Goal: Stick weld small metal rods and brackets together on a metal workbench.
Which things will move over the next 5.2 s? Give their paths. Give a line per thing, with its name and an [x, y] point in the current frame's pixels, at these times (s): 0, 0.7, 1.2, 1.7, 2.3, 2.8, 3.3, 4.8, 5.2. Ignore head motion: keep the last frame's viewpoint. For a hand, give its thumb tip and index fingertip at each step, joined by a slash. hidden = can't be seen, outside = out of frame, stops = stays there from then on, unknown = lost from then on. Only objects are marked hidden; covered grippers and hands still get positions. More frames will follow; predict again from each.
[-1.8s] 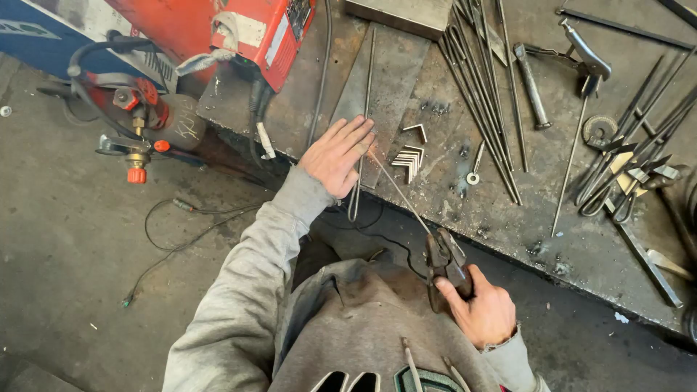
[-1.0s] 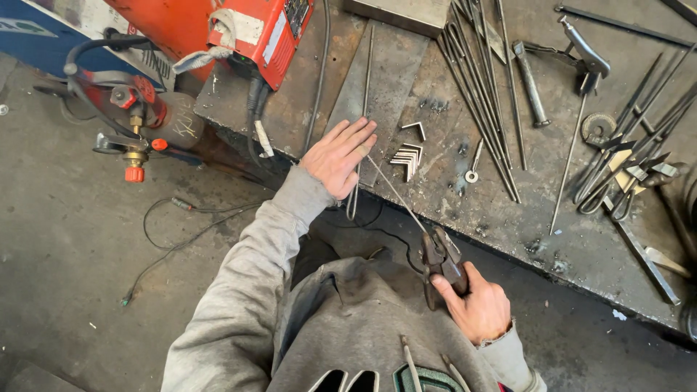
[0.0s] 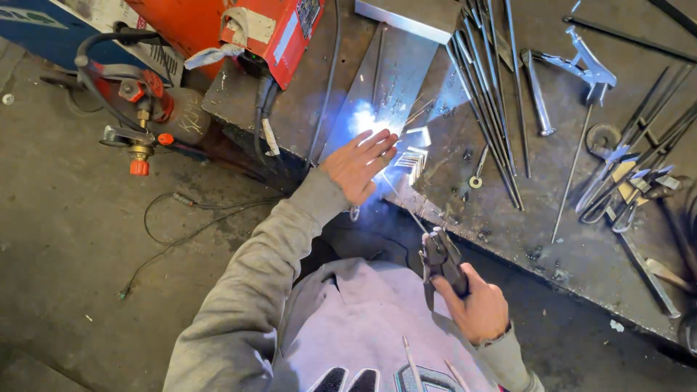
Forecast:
electrode holder with welding electrode: [444, 262] [458, 267] [454, 264] [450, 264] [481, 271] [534, 292] outside [581, 387] [591, 298]
looped steel rod with attached bracket: [372, 118] [372, 118] [372, 118] [372, 118] [373, 120] [382, 125] [639, 162] [647, 152] [647, 152]
looped steel rod: hidden hidden hidden hidden hidden hidden hidden [515, 88] [445, 70]
left hand: [370, 181]/[393, 149] [361, 172]/[382, 133] [355, 169]/[378, 134] [356, 172]/[379, 135] [348, 188]/[340, 174] [378, 218]/[376, 223] [600, 240]/[575, 236] [503, 20]/[514, 19] [347, 63]/[337, 72]
right hand: [436, 280]/[453, 278] [450, 278]/[467, 277] [444, 279]/[465, 277] [441, 279]/[462, 277] [473, 281]/[485, 266] [526, 307]/[523, 295] outside/[622, 386] outside/[567, 381] [569, 305]/[604, 297]

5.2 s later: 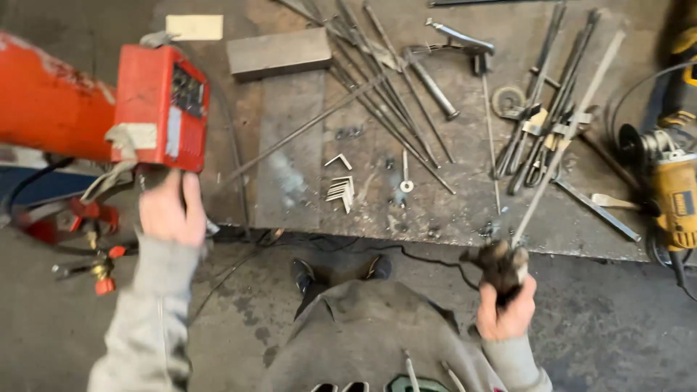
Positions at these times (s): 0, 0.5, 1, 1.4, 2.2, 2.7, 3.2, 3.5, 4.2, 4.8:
electrode holder with welding electrode: [501, 270] [403, 241] [318, 262] [273, 274] [231, 291] [280, 266] [438, 254] [457, 268] [451, 267] [448, 262]
looped steel rod: [289, 137] [226, 196] [198, 198] [92, 238] [48, 287] [138, 243] [289, 145] [257, 124] [325, 142] [238, 162]
small steel angle bracket: [339, 159] [339, 159] [339, 159] [339, 159] [289, 186] [262, 202] stops
left hand: [194, 177]/[192, 185] [267, 289]/[277, 308] [316, 297]/[304, 274] [282, 315]/[255, 324] [246, 335]/[235, 324] [276, 315]/[256, 320] [282, 245]/[273, 249] [266, 211]/[245, 204] [257, 197]/[251, 189] [249, 245]/[250, 254]
right hand: [488, 283]/[510, 265] [401, 264]/[413, 242] [317, 284]/[324, 250] [339, 192]/[345, 181] [286, 192]/[294, 185] [321, 277]/[316, 250] [404, 277]/[403, 261] [424, 286]/[427, 274] stops

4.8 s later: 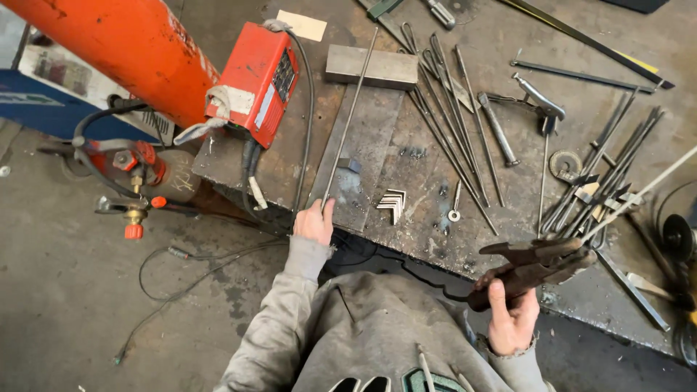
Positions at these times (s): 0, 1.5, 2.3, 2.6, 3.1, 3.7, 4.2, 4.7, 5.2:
electrode holder with welding electrode: [531, 270] [515, 267] [483, 266] [473, 272] [441, 275] [433, 272] stops
looped steel rod: [348, 123] [363, 138] stops
right hand: [496, 282]/[498, 273] [489, 287]/[490, 277] [487, 278]/[479, 270] [474, 278]/[465, 276] [441, 283]/[438, 282] [437, 275]/[426, 284] stops

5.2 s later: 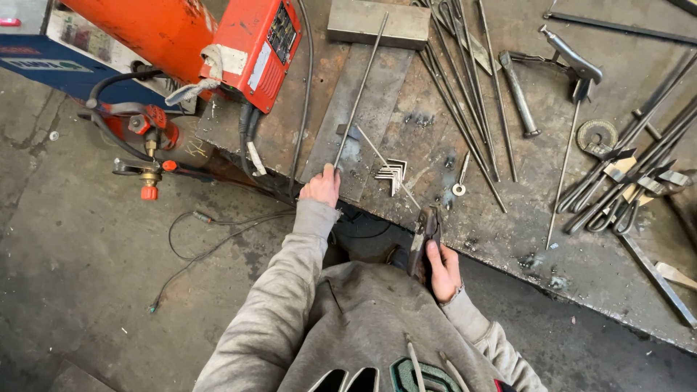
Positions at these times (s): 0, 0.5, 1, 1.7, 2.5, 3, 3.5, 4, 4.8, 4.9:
electrode holder with welding electrode: [428, 240] [427, 239] [427, 239] [425, 238] [423, 235] [425, 236] [440, 234] [440, 235] [444, 241] [445, 244]
right hand: [432, 244]/[421, 256] [431, 243]/[421, 257] [432, 243]/[421, 259] [431, 241]/[420, 257] [430, 239]/[419, 258] [432, 238]/[421, 256] [448, 235]/[430, 260] [449, 237]/[431, 259] [450, 248]/[440, 254] [449, 253]/[442, 254]

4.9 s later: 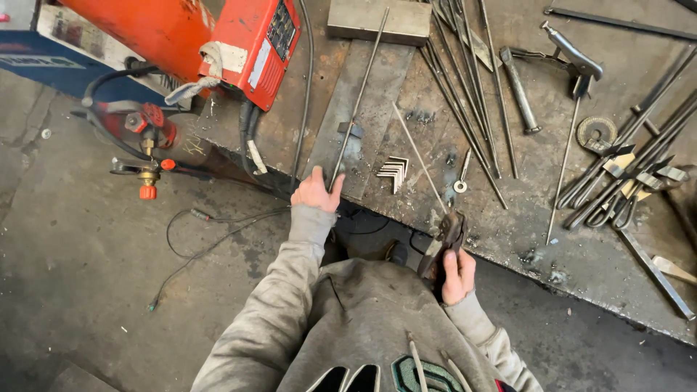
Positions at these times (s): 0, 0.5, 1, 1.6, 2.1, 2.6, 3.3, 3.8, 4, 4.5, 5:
electrode holder with welding electrode: [445, 246] [428, 264] [409, 278] [421, 272] [421, 267] [404, 259] [382, 255] [377, 250] stops
looped steel rod: [357, 102] [366, 97] [377, 87] [366, 91] [370, 89] [371, 94] [350, 93] stops
small steel angle bracket: [351, 128] [354, 122] [363, 116] [346, 114] [348, 116] [348, 121] hidden hidden hidden hidden hidden
left hand: [342, 176]/[320, 176] [340, 176]/[331, 174] [358, 169]/[350, 164] [350, 174]/[335, 167] [347, 173]/[332, 168] [339, 173]/[320, 166] [309, 141]/[325, 93] [313, 145]/[331, 97] [315, 142]/[334, 99] [325, 146]/[345, 110] [339, 152]/[359, 122]
right hand: [450, 255]/[442, 255] [425, 277]/[434, 267] [410, 283]/[403, 278] [422, 277]/[413, 272] [420, 275]/[411, 272] [403, 267]/[402, 263] [372, 264]/[389, 267] [366, 258]/[385, 262] [365, 258]/[385, 262] [365, 256]/[385, 258] [363, 258]/[379, 263]

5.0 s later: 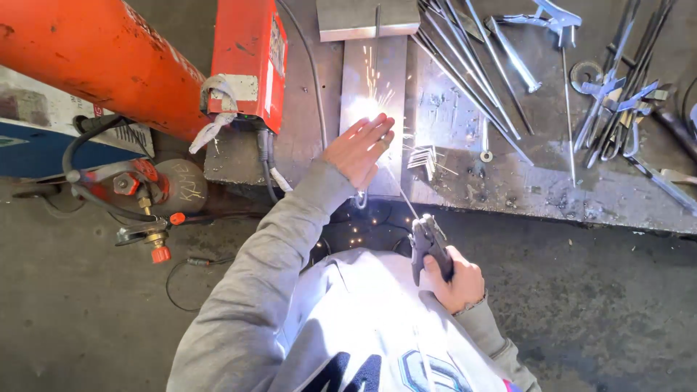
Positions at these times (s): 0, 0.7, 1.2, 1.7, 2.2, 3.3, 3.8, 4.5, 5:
left hand: [372, 165]/[390, 131] [369, 167]/[388, 134] [348, 151]/[364, 110] [351, 154]/[368, 116] [356, 153]/[376, 115] [372, 162]/[392, 127] [378, 164]/[396, 130] [376, 162]/[396, 130] [355, 150]/[371, 113]
right hand: [426, 260]/[438, 260] [427, 258]/[438, 259] [435, 262]/[452, 256] [433, 261]/[454, 259] [427, 255]/[449, 249] [426, 254]/[447, 250] [425, 254]/[442, 245] [427, 254]/[443, 246] [434, 253]/[453, 246]

